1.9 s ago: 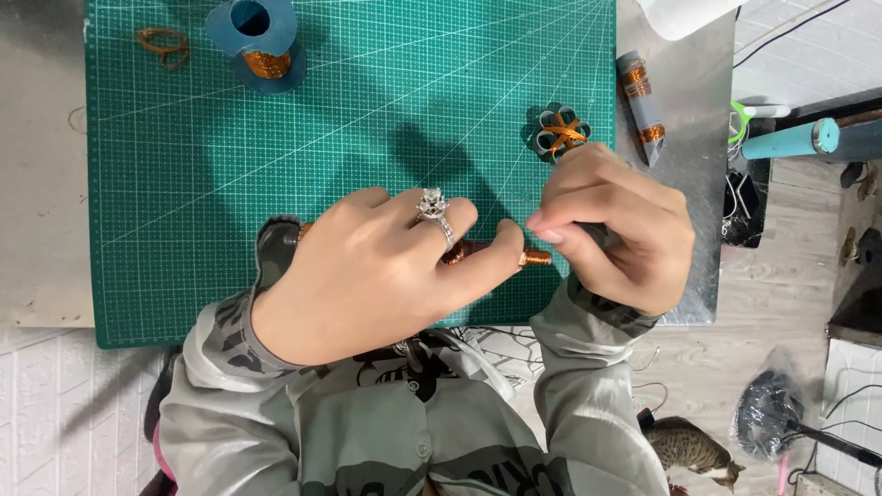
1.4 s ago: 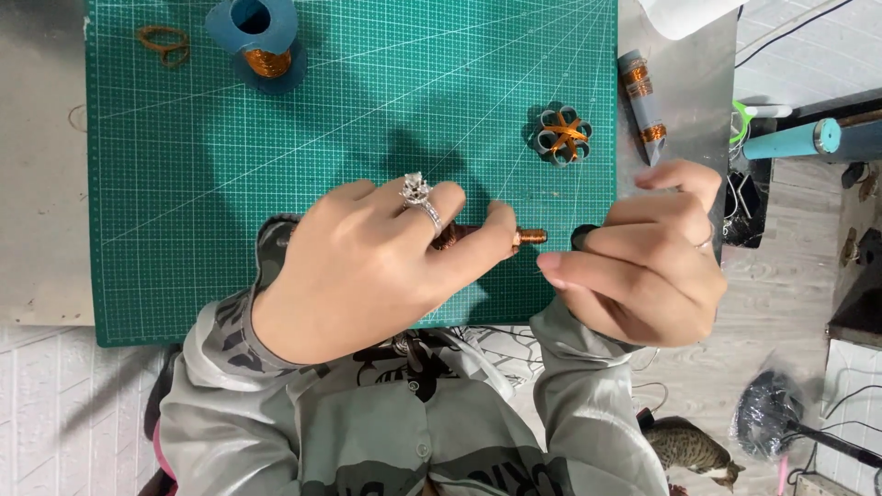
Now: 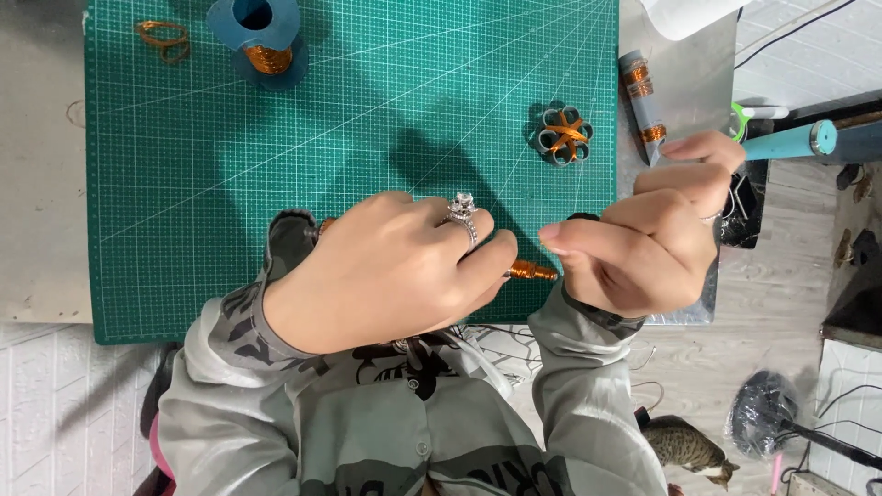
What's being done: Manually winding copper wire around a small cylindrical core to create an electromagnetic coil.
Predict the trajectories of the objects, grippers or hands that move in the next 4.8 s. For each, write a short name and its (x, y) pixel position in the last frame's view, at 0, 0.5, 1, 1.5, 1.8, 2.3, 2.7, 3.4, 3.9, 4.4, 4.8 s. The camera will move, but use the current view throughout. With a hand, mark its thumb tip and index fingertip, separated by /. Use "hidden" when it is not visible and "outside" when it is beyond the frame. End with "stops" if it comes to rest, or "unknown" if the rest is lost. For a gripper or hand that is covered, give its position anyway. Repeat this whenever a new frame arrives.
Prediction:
copper-wrapped cylindrical core with narrow tip: (441, 254) (441, 259) (492, 268) (497, 282) (499, 300) (504, 296) (504, 295) (483, 285) (482, 275) (477, 231) (482, 220)
thin copper wire strand: hidden hidden (561, 236) (560, 222) (556, 241) (565, 247) (552, 250) (568, 226) (574, 246) (575, 227) (565, 217)
left hand: (498, 239)/(462, 259) (502, 258)/(454, 273) (552, 299)/(504, 301) (550, 240)/(530, 306) (553, 278)/(528, 320) (552, 266)/(538, 314) (554, 269)/(538, 318) (537, 258)/(515, 307) (531, 234)/(511, 296) (542, 223)/(528, 231) (543, 207)/(523, 192)
right hand: (556, 258)/(545, 224) (578, 229)/(570, 252) (585, 182)/(579, 180) (558, 162)/(554, 166) (556, 183)/(545, 190) (547, 197)/(546, 198) (539, 213)/(534, 217) (564, 183)/(558, 190) (606, 260)/(596, 249) (596, 240)/(588, 231) (580, 231)/(579, 219)

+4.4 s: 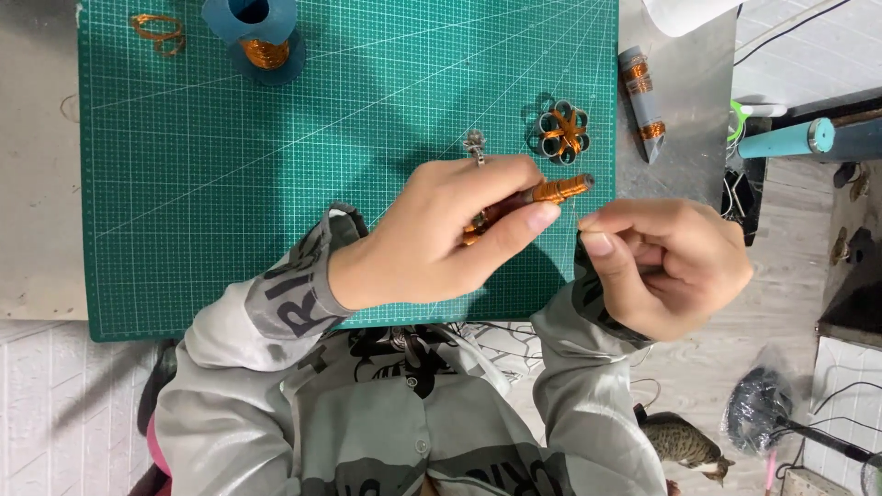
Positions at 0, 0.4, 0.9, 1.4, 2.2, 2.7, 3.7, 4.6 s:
copper-wrapped cylindrical core with narrow tip: (477, 225) (482, 213) (481, 212) (484, 205) (499, 287) (498, 307) (491, 290) (489, 259)
thin copper wire strand: (576, 220) (566, 210) (562, 207) (561, 195) hidden hidden hidden hidden
left hand: (544, 216)/(529, 225) (545, 200)/(524, 185) (544, 199)/(559, 162) (542, 200)/(543, 188) (562, 264)/(554, 286) (563, 293)/(547, 316) (551, 271)/(529, 302) (545, 230)/(520, 260)
right hand: (597, 234)/(589, 225) (581, 225)/(580, 212) (576, 227)/(579, 216) (580, 217)/(579, 205) (618, 261)/(595, 270) (587, 289)/(587, 284) (591, 254)/(587, 244) (661, 273)/(613, 273)

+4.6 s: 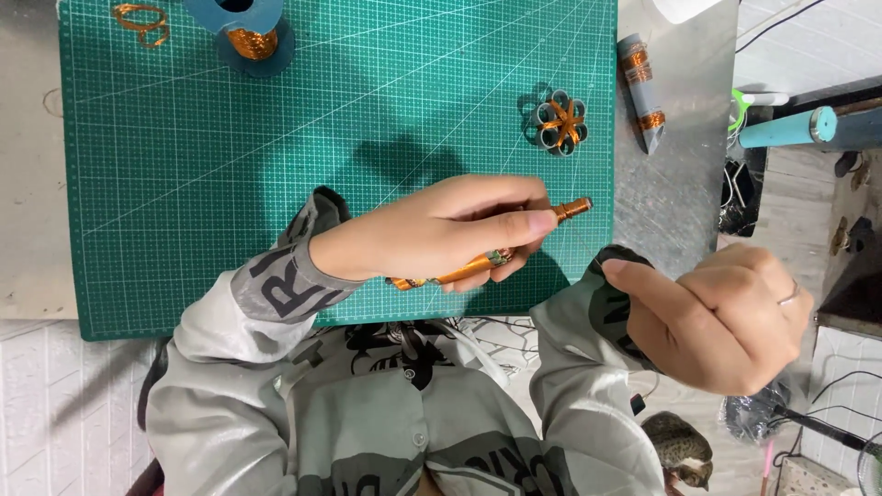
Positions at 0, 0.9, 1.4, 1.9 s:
copper-wrapped cylindrical core with narrow tip: (485, 256) (487, 284) (488, 297) (483, 280)
left hand: (543, 225)/(518, 257) (552, 275)/(523, 295) (549, 293)/(518, 315) (541, 255)/(514, 291)
right hand: (663, 268)/(613, 269) (586, 235)/(573, 243) (573, 234)/(553, 227) (584, 250)/(584, 236)

